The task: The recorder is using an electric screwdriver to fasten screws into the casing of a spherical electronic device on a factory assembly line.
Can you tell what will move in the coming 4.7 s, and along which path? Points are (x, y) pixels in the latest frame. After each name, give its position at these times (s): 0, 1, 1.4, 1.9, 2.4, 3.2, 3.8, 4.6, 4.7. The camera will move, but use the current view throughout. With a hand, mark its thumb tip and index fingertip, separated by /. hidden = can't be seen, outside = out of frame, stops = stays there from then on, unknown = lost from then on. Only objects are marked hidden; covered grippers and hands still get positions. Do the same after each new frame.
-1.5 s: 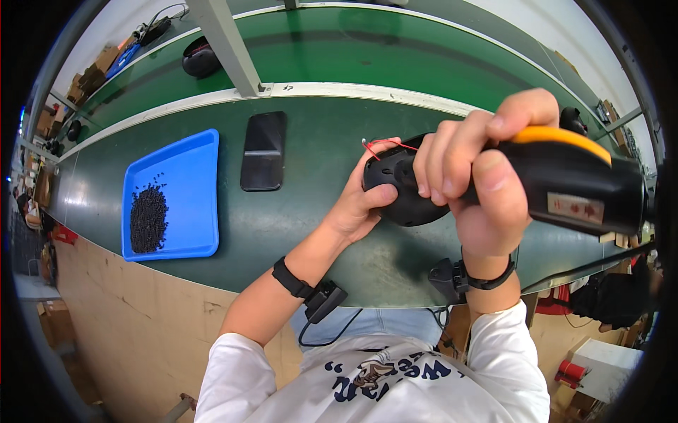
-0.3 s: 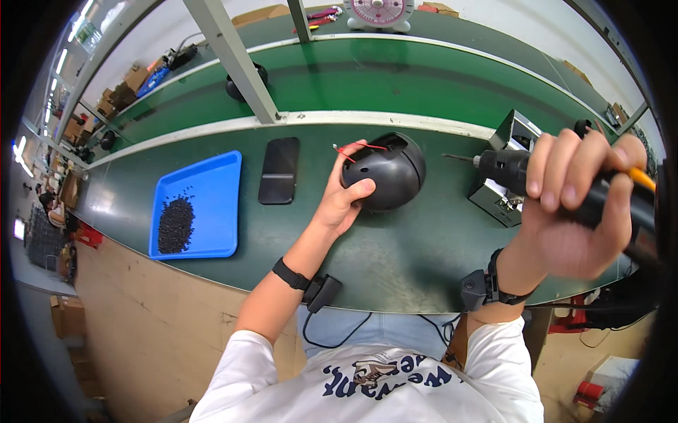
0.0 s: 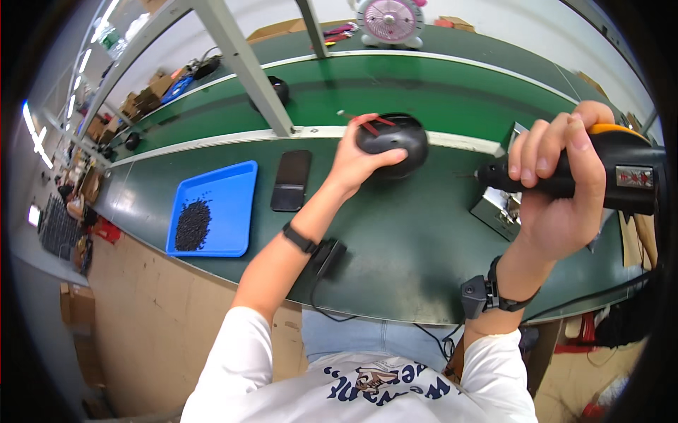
black and orange electric screwdriver: (583, 172) (601, 174) (596, 170) (605, 171) (610, 188) (572, 173) (542, 158) (509, 145) (510, 144)
black spherical device with red wire: (393, 146) (468, 110) stops
black spherical device with red wire: (270, 92) (270, 92) (306, 80) (315, 73) (363, 64) (367, 153) (384, 177) stops
left hand: (402, 156)/(378, 118) (362, 110)/(333, 95) (316, 98)/(270, 89) (320, 96)/(280, 88) (309, 106)/(332, 89) (282, 161)/(338, 124) (325, 171)/(382, 161) (322, 173)/(388, 167) (322, 173)/(388, 167)
right hand: (584, 131)/(571, 113) (602, 136)/(594, 127) (598, 138)/(591, 128) (601, 141)/(597, 134) (606, 147)/(603, 139) (549, 154)/(553, 160) (529, 112)/(533, 97) (474, 130)/(490, 116) (473, 128)/(489, 114)

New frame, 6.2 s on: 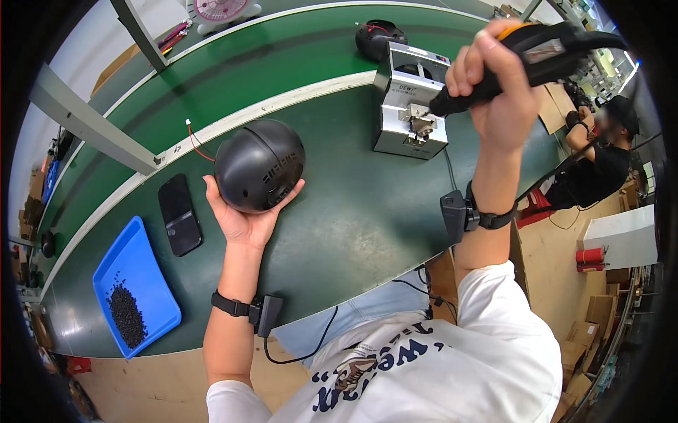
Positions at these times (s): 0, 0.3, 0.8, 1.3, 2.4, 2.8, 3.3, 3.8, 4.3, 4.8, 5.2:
black and orange electric screwdriver: (509, 66) (477, 77) (372, 88) (284, 123) (261, 111) (495, 71) (469, 73) (488, 98) (470, 99) stops
black spherical device with red wire: (260, 166) (261, 165) (270, 166) (267, 168) (273, 176) (280, 172) (281, 179) (296, 195) (284, 200) stops
left hand: (202, 176)/(250, 146) (203, 176)/(250, 146) (209, 173)/(262, 142) (213, 170)/(261, 141) (222, 169)/(277, 144) (214, 179)/(270, 147) (217, 186)/(272, 150) (237, 208)/(281, 154) (218, 228)/(271, 154) (224, 225)/(276, 154) (223, 226)/(276, 155)
right hand: (486, 41)/(480, 35) (445, 63)/(450, 65) (361, 20)/outside (258, 95)/(228, 64) (210, 130)/(207, 93) (476, 45)/(473, 40) (440, 61)/(442, 62) (538, 85)/(479, 11) (536, 160)/(488, 50) unknown

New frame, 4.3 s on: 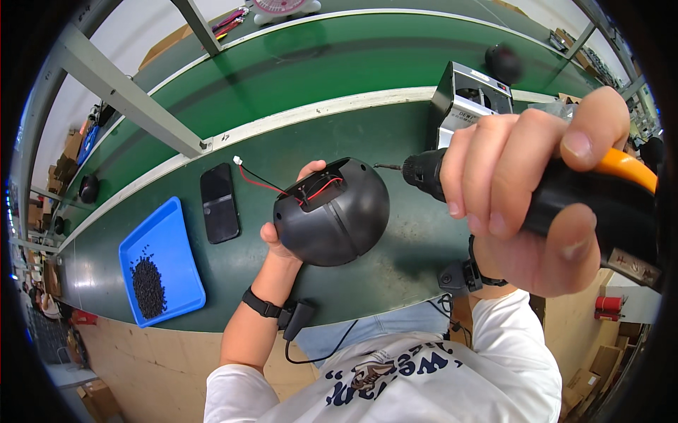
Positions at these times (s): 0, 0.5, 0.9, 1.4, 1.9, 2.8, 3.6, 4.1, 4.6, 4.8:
black and orange electric screwdriver: (551, 196) (551, 198) (551, 200) (498, 169) (475, 153) (557, 127) (491, 187) (440, 169) (397, 189) (377, 213)
black spherical device with red wire: (332, 211) (333, 215) (335, 215) (317, 220) (318, 222) (337, 192) (320, 194) (318, 200) (321, 210) (321, 214)
left hand: (262, 230)/(323, 161) (268, 229)/(329, 163) (268, 230)/(328, 163) (274, 223)/(333, 162) (278, 219)/(342, 170) (267, 179)/(322, 152) (289, 183)/(322, 156) (300, 196)/(322, 156) (300, 204)/(330, 160) (301, 209)/(333, 162)

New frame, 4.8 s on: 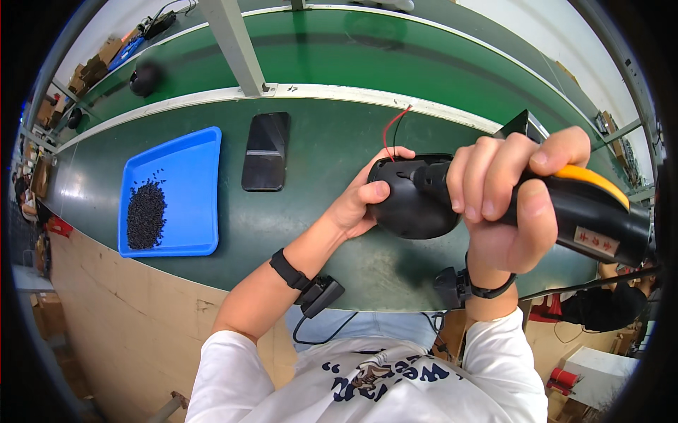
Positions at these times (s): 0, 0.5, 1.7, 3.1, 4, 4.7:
black and orange electric screwdriver: (551, 206) (537, 230) (636, 212) (495, 148) (512, 179) (514, 181)
black spherical device with red wire: (414, 197) (410, 204) (415, 64) (450, 71) stops
left hand: (385, 185)/(410, 154) (385, 190)/(413, 160) (411, 85)/(378, 48) (363, 153)/(369, 142) (357, 163)/(364, 144) (365, 193)/(365, 150)
right hand: (545, 192)/(546, 156) (521, 228)/(534, 177) (637, 177)/(636, 161) (466, 134)/(473, 130) (480, 168)/(495, 154) (491, 170)/(502, 154)

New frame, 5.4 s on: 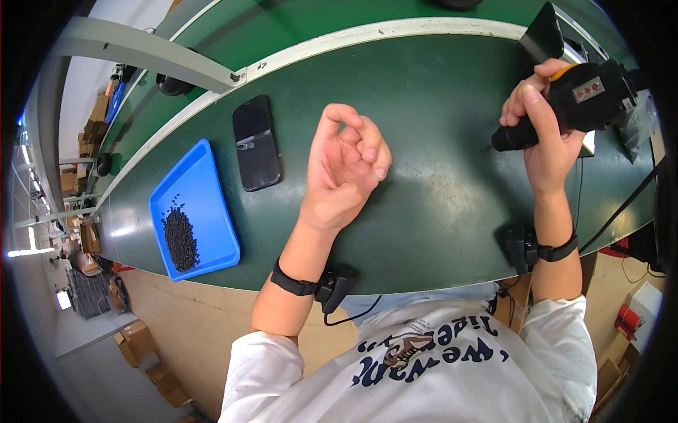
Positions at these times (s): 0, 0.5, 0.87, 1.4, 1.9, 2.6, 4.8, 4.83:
black and orange electric screwdriver: (567, 106) (566, 106) (566, 108) (517, 204) (492, 237) (532, 180) (520, 108) (521, 105)
black spherical device with red wire: (176, 80) (176, 80) (176, 80) (176, 80) (176, 80) (176, 80) (261, 5) (249, 11)
left hand: (373, 181)/(357, 117) (363, 182)/(339, 113) (356, 184)/(342, 107) (404, 201)/(371, 134) (410, 197)/(377, 137) (410, 200)/(374, 134) (228, 31)/(245, 14) (213, 46)/(239, 17)
right hand: (527, 89)/(534, 65) (528, 91)/(535, 65) (530, 93)/(538, 67) (445, 189)/(471, 160) (429, 198)/(447, 181) (463, 159)/(487, 138) (462, 125)/(478, 99) (466, 122)/(482, 96)

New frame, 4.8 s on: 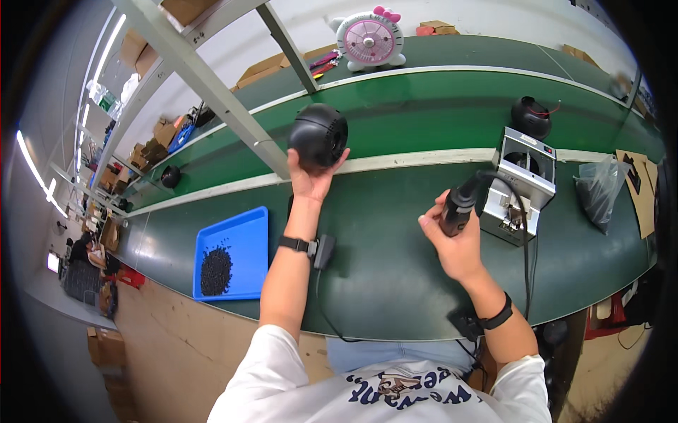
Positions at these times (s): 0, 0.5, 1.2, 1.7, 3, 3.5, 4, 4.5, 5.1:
black and orange electric screwdriver: (459, 207) (564, 176) (532, 168) (472, 184) (437, 165) (435, 167) (557, 183) (546, 169) (424, 196)
black spherical device with red wire: (318, 136) (304, 192) (357, 209) (370, 221) (373, 226) (371, 226) (373, 215) stops
left hand: (292, 150)/(308, 130) (271, 235)/(301, 181) (313, 230)/(354, 187) (321, 234)/(378, 198) (329, 240)/(377, 196) (327, 237)/(378, 199) (330, 224)/(377, 195) (329, 222)/(374, 194) (342, 218)/(377, 193)
right hand: (421, 219)/(435, 205) (530, 158)/(537, 157) (507, 152)/(511, 144) (481, 170)/(455, 121) (402, 167)/(411, 138) (397, 173)/(412, 151) (562, 154)/(543, 123) (528, 153)/(533, 154) (441, 164)/(401, 139)

